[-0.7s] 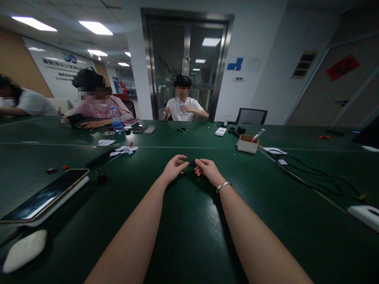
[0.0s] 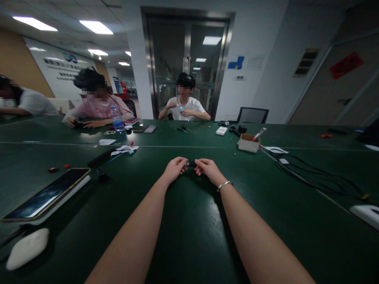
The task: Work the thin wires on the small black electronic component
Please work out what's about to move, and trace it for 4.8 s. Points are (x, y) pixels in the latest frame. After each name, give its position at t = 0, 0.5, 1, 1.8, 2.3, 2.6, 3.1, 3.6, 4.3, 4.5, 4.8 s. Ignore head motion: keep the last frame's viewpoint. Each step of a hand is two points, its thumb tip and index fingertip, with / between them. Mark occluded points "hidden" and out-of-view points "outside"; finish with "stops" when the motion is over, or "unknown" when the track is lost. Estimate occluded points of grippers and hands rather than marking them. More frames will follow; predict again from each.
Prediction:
right hand: (194, 160)/(194, 165) (193, 160)/(194, 165) (193, 161)/(194, 165) (194, 164)/(194, 161) (194, 164)/(193, 157) (194, 167)/(193, 156) (193, 165)/(191, 161) (191, 172)/(189, 166) stops

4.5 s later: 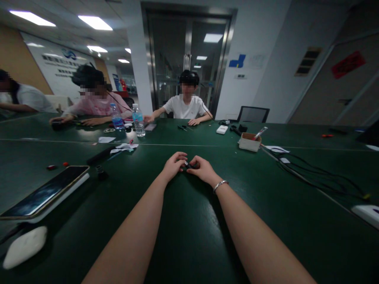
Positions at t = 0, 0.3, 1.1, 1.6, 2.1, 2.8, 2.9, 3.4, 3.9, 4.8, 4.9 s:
left hand: (187, 160)/(188, 157) (188, 161)/(187, 161) (188, 160)/(183, 163) (182, 155)/(182, 166) (183, 154)/(183, 166) (184, 154)/(183, 165) (184, 155)/(185, 164) (187, 158)/(185, 159) (187, 157)/(184, 161) (187, 156)/(184, 159) (187, 158)/(185, 158)
right hand: (188, 171)/(192, 166) (188, 170)/(192, 166) (188, 170)/(191, 166) (189, 166)/(184, 164) (188, 162)/(189, 157) (191, 161)/(191, 159) (191, 161)/(192, 158) (192, 160)/(192, 158) (190, 164)/(191, 159) (191, 161)/(192, 159) (192, 160)/(193, 159)

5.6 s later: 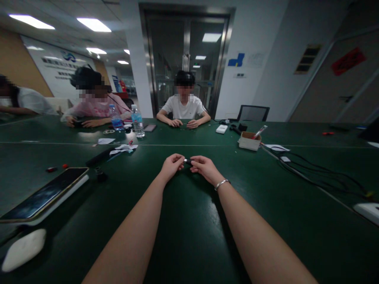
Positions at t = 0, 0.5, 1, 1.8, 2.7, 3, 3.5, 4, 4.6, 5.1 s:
left hand: (186, 158)/(184, 159) (186, 159)/(184, 157) (186, 157)/(183, 160) (184, 156)/(182, 165) (187, 160)/(185, 159) (188, 160)/(184, 162) (187, 158)/(183, 166) (185, 156)/(181, 168) (187, 157)/(183, 169) (188, 161)/(186, 162)

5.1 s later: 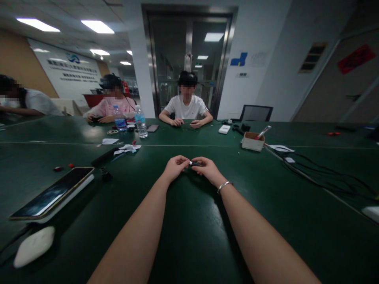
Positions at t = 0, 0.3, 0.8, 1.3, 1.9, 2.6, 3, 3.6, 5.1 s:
left hand: (191, 162)/(189, 162) (190, 160)/(186, 165) (187, 157)/(184, 170) (188, 157)/(187, 168) (192, 162)/(191, 162) (191, 161)/(188, 171) (190, 159)/(188, 169) (192, 162)/(191, 164) (188, 156)/(185, 171)

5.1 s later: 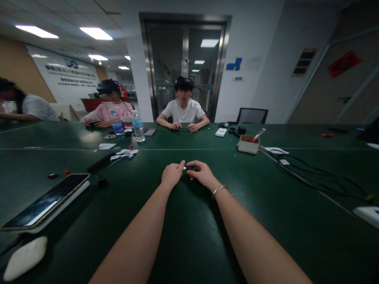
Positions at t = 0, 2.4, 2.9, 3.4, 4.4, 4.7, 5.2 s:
right hand: (187, 172)/(186, 166) (192, 167)/(191, 163) (192, 168)/(191, 163) (192, 168)/(192, 164) (194, 164)/(194, 161) stops

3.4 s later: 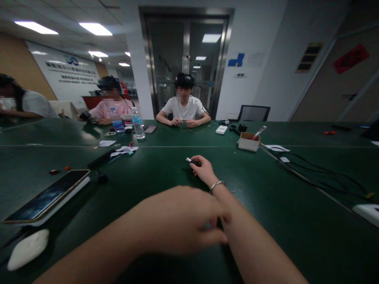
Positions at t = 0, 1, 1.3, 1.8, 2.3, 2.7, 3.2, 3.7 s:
left hand: (217, 210)/(221, 201) (190, 163)/(188, 161) (190, 163)/(189, 162) (189, 162)/(189, 164) (189, 162)/(189, 165) (188, 161)/(189, 165) (187, 157)/(188, 166) (187, 155)/(187, 167)

